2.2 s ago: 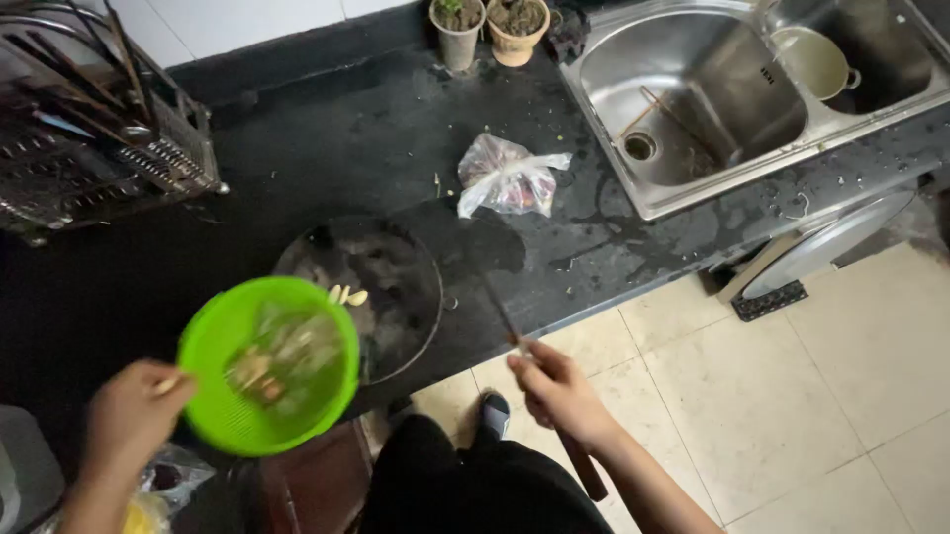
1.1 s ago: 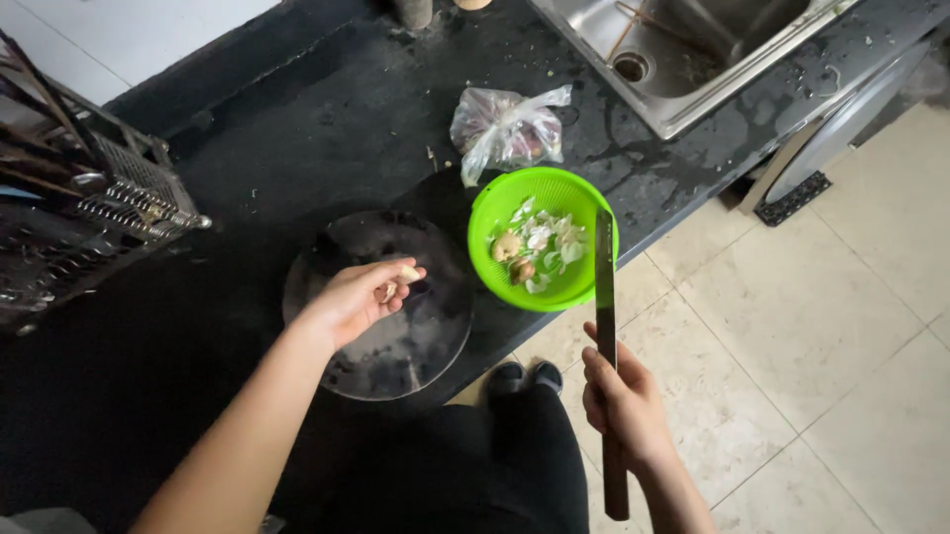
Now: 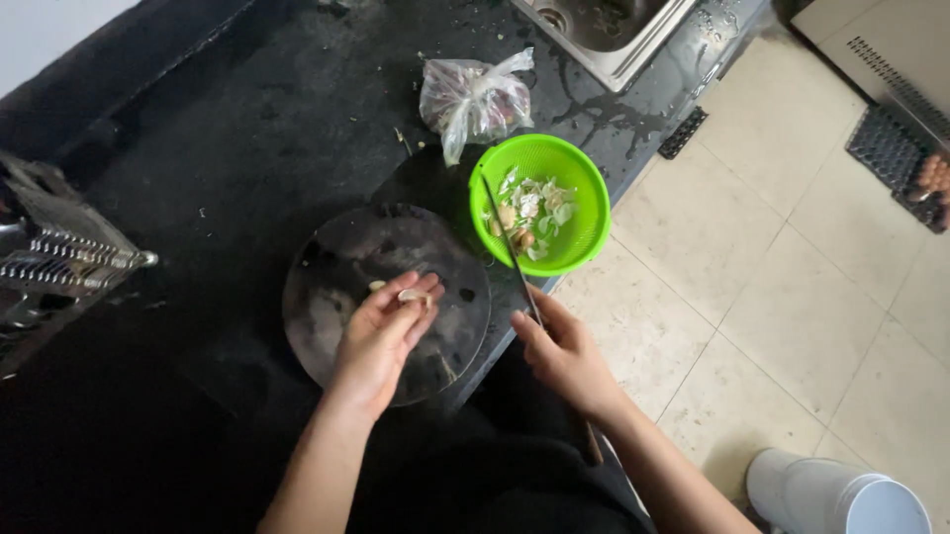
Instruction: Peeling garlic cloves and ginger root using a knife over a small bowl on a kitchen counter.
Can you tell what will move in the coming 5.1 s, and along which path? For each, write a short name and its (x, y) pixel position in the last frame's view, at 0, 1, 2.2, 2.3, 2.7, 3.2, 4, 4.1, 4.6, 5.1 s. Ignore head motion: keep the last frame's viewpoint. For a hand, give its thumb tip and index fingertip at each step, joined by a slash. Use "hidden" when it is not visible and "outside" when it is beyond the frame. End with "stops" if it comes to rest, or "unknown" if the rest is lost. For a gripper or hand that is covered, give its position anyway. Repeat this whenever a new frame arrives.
long knife with wooden handle: (536, 314) (524, 307) (552, 247) (548, 248) (574, 236) (571, 227) (567, 241) (566, 240) (546, 259) (566, 249)
garlic clove: (411, 297) hidden (542, 214) (537, 216) (537, 208) (515, 209) (495, 226) (498, 228) (506, 234) (498, 231)
left hand: (422, 307)/(416, 275) (510, 288)/(501, 283) (542, 223)/(535, 214) (541, 222)/(532, 211) (536, 220)/(530, 199) (536, 220)/(517, 191) (504, 231)/(498, 208) (512, 240)/(498, 220) (524, 253)/(508, 235) (513, 239)/(506, 218)
right hand: (519, 320)/(516, 289) (522, 329)/(522, 272) (554, 243)/(549, 217) (550, 243)/(543, 220) (592, 205)/(554, 225) (593, 183)/(541, 228) (565, 200)/(544, 220) (564, 201)/(552, 196) (548, 239)/(520, 226) (568, 212)/(552, 248)

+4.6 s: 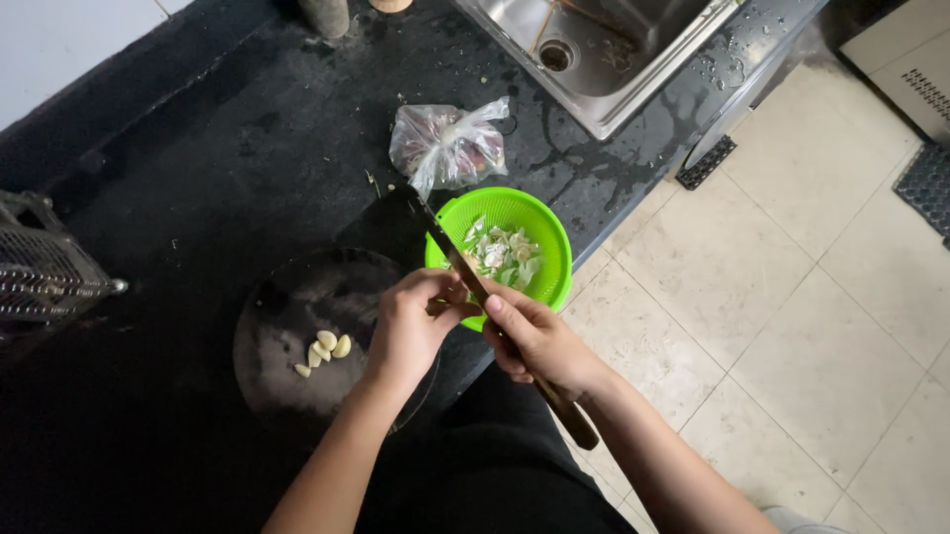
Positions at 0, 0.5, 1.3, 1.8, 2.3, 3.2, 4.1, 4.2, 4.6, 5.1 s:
long knife with wooden handle: (496, 316) (520, 305) (510, 312) (488, 318) (492, 315) (494, 313) (491, 301) (493, 301) (505, 298) (494, 307)
left hand: (476, 306)/(461, 286) (464, 291)/(465, 266) (459, 289)/(459, 252) (463, 290)/(460, 255) (465, 281)/(461, 259) (457, 296)/(456, 276) (463, 294)/(450, 262) (462, 293)/(451, 259) (464, 282)/(460, 256) (459, 272)/(449, 262)
right hand: (495, 298)/(475, 277) (522, 269)/(508, 300) (505, 305)/(494, 267) (491, 310)/(469, 282) (494, 304)/(472, 285) (497, 299)/(473, 265) (496, 279)/(472, 264) (501, 272)/(473, 267) (509, 270)/(489, 270) (491, 294)/(483, 270)

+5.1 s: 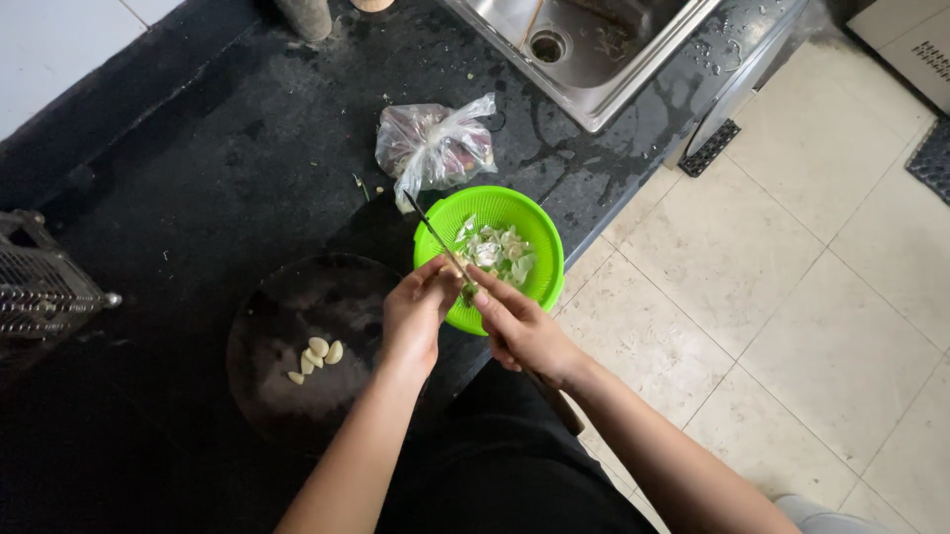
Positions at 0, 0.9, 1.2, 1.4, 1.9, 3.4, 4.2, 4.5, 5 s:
long knife with wooden handle: (487, 307) (535, 293) (535, 296) (541, 296) (555, 299) (504, 296) stops
garlic clove: (454, 270) (444, 278) (424, 281) (382, 298) (337, 323) stops
left hand: (453, 273)/(443, 262) (445, 283)/(439, 264) (411, 284)/(416, 271) (380, 303)/(368, 292) (435, 283)/(444, 278) (477, 282)/(466, 265) (471, 290)/(457, 267) stops
right hand: (483, 294)/(476, 269) (534, 250)/(525, 286) (529, 256)/(524, 254) (537, 259)/(524, 275) (553, 258)/(537, 279) (517, 271)/(492, 312) (510, 270)/(498, 321) (515, 280)/(496, 327) (522, 278)/(488, 314)

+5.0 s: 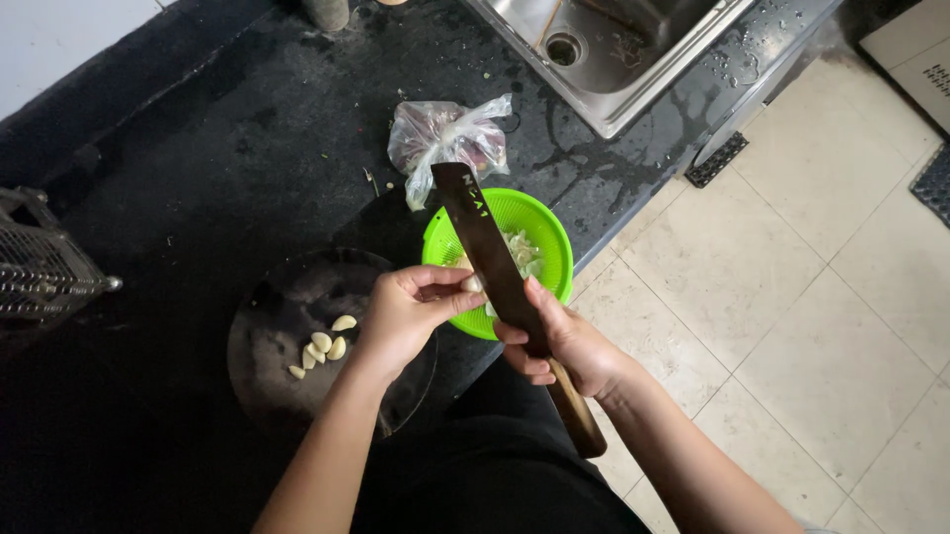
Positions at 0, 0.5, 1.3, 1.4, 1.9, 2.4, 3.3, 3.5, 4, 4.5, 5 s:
long knife with wooden handle: (515, 307) (501, 308) (504, 308) (504, 307) (505, 303) (536, 293) (507, 297) (526, 294) (505, 310) (502, 311) (525, 307)
garlic clove: (472, 283) (468, 276) (472, 279) (473, 276) (473, 273) (456, 273) (481, 275) (467, 275) (457, 278) (455, 275) (446, 280)
left hand: (479, 299)/(468, 275) (471, 285)/(466, 266) (468, 273)/(468, 266) (467, 272)/(469, 262) (468, 275)/(466, 256) (455, 273)/(455, 255) (477, 285)/(475, 263) (466, 287)/(456, 253) (465, 291)/(448, 251) (461, 289)/(420, 239) (442, 290)/(426, 243)
right hand: (535, 284)/(497, 318) (507, 279)/(483, 282) (511, 281)/(487, 269) (510, 283)/(491, 265) (515, 280)/(495, 261) (543, 257)/(526, 246) (509, 276)/(493, 259) (532, 260)/(513, 253) (507, 284)/(484, 275) (505, 285)/(486, 275) (520, 270)/(510, 265)

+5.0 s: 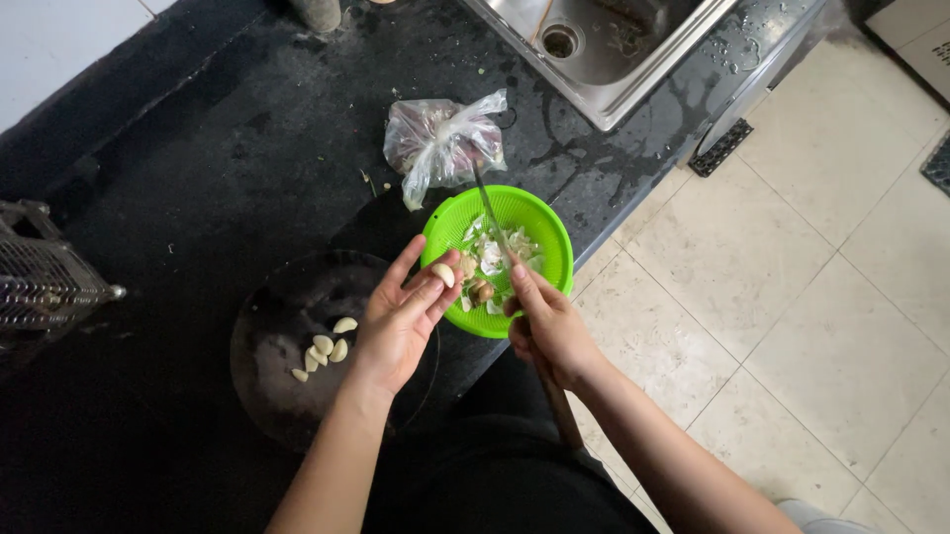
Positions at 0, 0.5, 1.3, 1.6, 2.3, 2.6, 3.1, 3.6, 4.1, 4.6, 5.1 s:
long knife with wooden handle: (524, 300) (535, 297) (553, 296) (556, 296) (497, 315) (491, 310) (501, 312) (499, 303) stops
garlic clove: (442, 274) (373, 283) (324, 314) stops
left hand: (439, 285)/(422, 238) (379, 289)/(373, 267) (460, 274)/(467, 263) (473, 268)/(460, 258) (465, 265)/(464, 263) (461, 269)/(461, 267) (468, 265)/(466, 260) (458, 257)/(455, 264) (477, 270)/(455, 261) stops
right hand: (517, 263)/(508, 259) (532, 256)/(518, 276) (552, 244)/(535, 279) (557, 247)/(532, 269) (499, 314)/(499, 260) (490, 320)/(496, 252) (504, 311)/(500, 254) (511, 301)/(495, 254) (512, 299)/(493, 254) stops

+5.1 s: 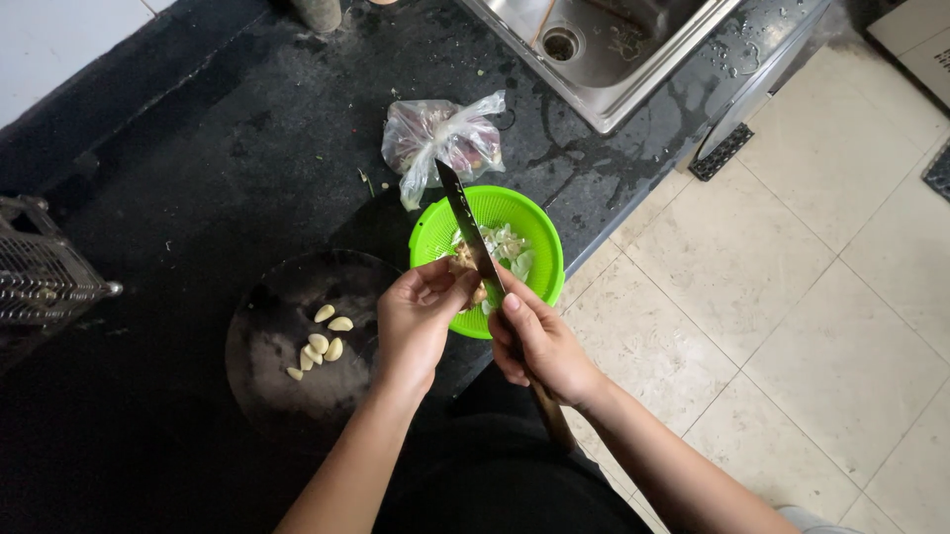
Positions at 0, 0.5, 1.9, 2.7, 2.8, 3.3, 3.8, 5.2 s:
long knife with wooden handle: (499, 301) (500, 302) (496, 299) (493, 298) (489, 297) (489, 292) (486, 288) (521, 309)
knobby piece of ginger root: (465, 260) (465, 259) (466, 259) (469, 275) (468, 274) (466, 280) (466, 281) (393, 321)
left hand: (484, 275)/(464, 263) (481, 278)/(464, 267) (480, 277)/(465, 260) (478, 294)/(465, 275) (479, 289)/(470, 278) (484, 299)/(463, 277) (476, 290)/(461, 286) (366, 327)/(391, 278)
right hand: (512, 297)/(490, 258) (514, 297)/(492, 259) (512, 298)/(490, 259) (509, 292)/(492, 274) (504, 297)/(491, 278) (511, 286)/(493, 282) (505, 284)/(488, 267) (547, 266)/(513, 311)

